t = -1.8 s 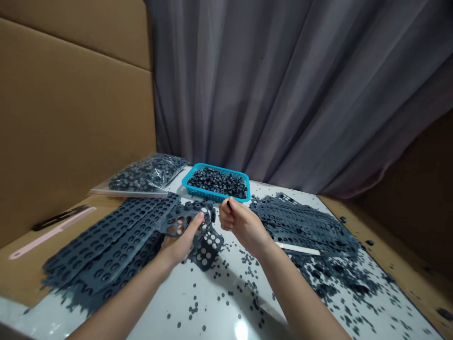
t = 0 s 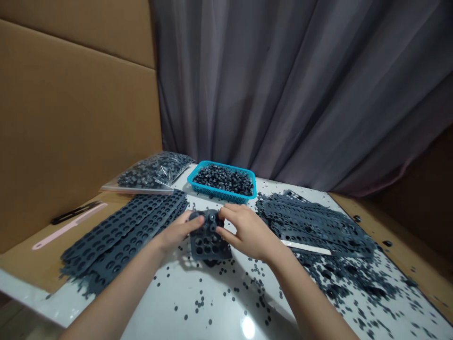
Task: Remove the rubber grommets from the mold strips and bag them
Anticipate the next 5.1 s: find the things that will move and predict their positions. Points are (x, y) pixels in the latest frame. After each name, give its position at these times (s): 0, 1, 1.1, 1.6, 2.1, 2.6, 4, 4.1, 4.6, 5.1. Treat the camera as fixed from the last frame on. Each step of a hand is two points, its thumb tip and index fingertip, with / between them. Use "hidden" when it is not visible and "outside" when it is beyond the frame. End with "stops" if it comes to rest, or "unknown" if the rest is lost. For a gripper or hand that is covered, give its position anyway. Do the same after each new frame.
gray perforated rubber mold strip: (209, 236) (208, 241) (212, 238) (212, 232) (211, 236) (212, 235) (216, 235) (215, 232) (217, 233) (213, 232)
left hand: (203, 213)/(208, 217) (204, 206)/(201, 219) (205, 208)/(205, 217) (217, 220)/(214, 219) (219, 225)/(220, 220) (212, 216)/(213, 220) (214, 220)/(218, 222) (212, 217)/(218, 217) (211, 217)/(220, 215) (216, 220)/(215, 234)
right hand: (218, 227)/(223, 227) (230, 202)/(232, 217) (227, 205)/(226, 215) (234, 208)/(233, 208) (219, 225)/(230, 230) (224, 212)/(233, 221) (225, 214)/(230, 221) (233, 206)/(238, 215) (226, 214)/(229, 221) (222, 222)/(223, 221)

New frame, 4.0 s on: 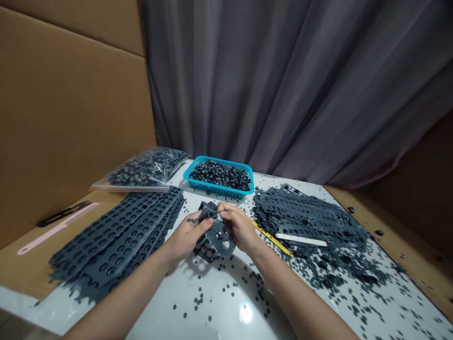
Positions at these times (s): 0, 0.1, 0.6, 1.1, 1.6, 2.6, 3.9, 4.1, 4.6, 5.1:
gray perforated rubber mold strip: (214, 232) (213, 230) (215, 231) (211, 230) (214, 234) (213, 231) (211, 233) (212, 235) (209, 236) (202, 244)
left hand: (212, 218)/(216, 219) (210, 214)/(216, 214) (208, 214)/(218, 212) (214, 217)/(213, 231) (220, 227)/(218, 237) (213, 218)/(212, 232) (212, 219)/(209, 234) (209, 225)/(210, 235) (213, 221)/(208, 236) (210, 228)/(202, 240)
right hand: (223, 211)/(229, 218) (231, 203)/(237, 211) (225, 211)/(228, 218) (220, 219)/(221, 218) (221, 222)/(229, 228) (217, 215)/(221, 224) (235, 172)/(236, 176) (227, 171)/(227, 170) (226, 170)/(224, 171) (212, 235)/(221, 235)

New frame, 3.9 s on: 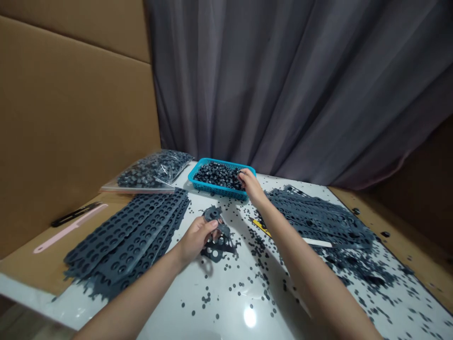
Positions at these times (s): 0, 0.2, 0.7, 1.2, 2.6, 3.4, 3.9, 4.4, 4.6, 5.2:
gray perforated rubber mold strip: (217, 233) (218, 236) (215, 236) (209, 244) (213, 260) (210, 260) (212, 243) (216, 248) (217, 250) (207, 245)
left hand: (218, 220)/(215, 234) (215, 225)/(216, 236) (218, 222)/(214, 236) (217, 228)/(209, 240) (212, 219)/(207, 231) (208, 204)/(206, 216) (210, 205)/(208, 211) (221, 220)/(217, 229) (220, 218)/(218, 232) (211, 204)/(208, 215)
right hand: (239, 174)/(240, 178) (230, 173)/(231, 171) (230, 172)/(228, 173) (219, 236)/(227, 235) (228, 216)/(236, 228) (243, 200)/(237, 227) (229, 206)/(223, 215) (218, 226)/(227, 230) (218, 225)/(229, 233) (231, 204)/(234, 216)

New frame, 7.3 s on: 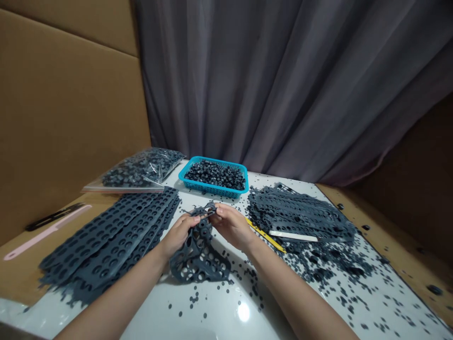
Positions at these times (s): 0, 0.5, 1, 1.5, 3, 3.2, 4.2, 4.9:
gray perforated rubber mold strip: (198, 246) (192, 240) (193, 235) (196, 236) (196, 234) (195, 232) (194, 242) (188, 241)
left hand: (201, 218)/(198, 224) (184, 202)/(185, 209) (187, 202)/(188, 210) (190, 202)/(189, 212) (192, 199)/(191, 206) (195, 200)/(196, 206) (193, 204)/(186, 221) (186, 202)/(179, 217)
right hand: (217, 209)/(223, 219) (226, 195)/(227, 213) (226, 191)/(226, 212) (240, 197)/(250, 210) (221, 167)/(220, 163) (202, 199)/(210, 199) (201, 206)/(200, 211) (210, 203)/(217, 216)

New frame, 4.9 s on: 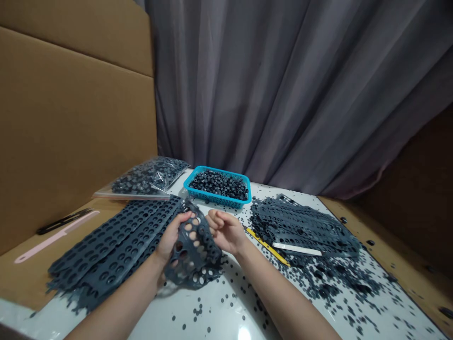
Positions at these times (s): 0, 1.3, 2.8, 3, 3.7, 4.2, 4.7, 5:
gray perforated rubber mold strip: (194, 249) (197, 244) (204, 235) (204, 243) (202, 255) (193, 243) (200, 245) (205, 245)
right hand: (217, 212)/(223, 224) (241, 187)/(240, 190) (215, 200)/(224, 214) (212, 208)/(223, 220) (213, 214)/(216, 224) (213, 207)/(217, 216) (208, 218)/(214, 215) (208, 223)/(219, 219)

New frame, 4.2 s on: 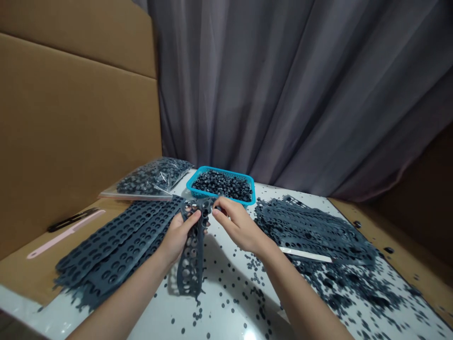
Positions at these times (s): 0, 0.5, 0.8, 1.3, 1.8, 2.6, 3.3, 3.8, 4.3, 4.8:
gray perforated rubber mold strip: (193, 246) (200, 248) (205, 248) (211, 254) (205, 248) (193, 249) (192, 251) (194, 239) (194, 239) (192, 241)
left hand: (203, 211)/(202, 212) (204, 215)/(205, 216) (208, 218)/(209, 212) (208, 220)/(212, 223) (208, 219)/(206, 231) (201, 211)/(197, 222) (204, 217)/(194, 235) (195, 206)/(194, 217) (202, 211)/(202, 219) (201, 215)/(193, 231)
right hand: (213, 209)/(217, 218) (208, 220)/(214, 217) (208, 226)/(219, 221) (212, 223)/(223, 227) (205, 226)/(218, 233) (220, 204)/(227, 220) (200, 225)/(209, 236) (209, 213)/(214, 222) (200, 230)/(200, 231) (207, 215)/(209, 222)

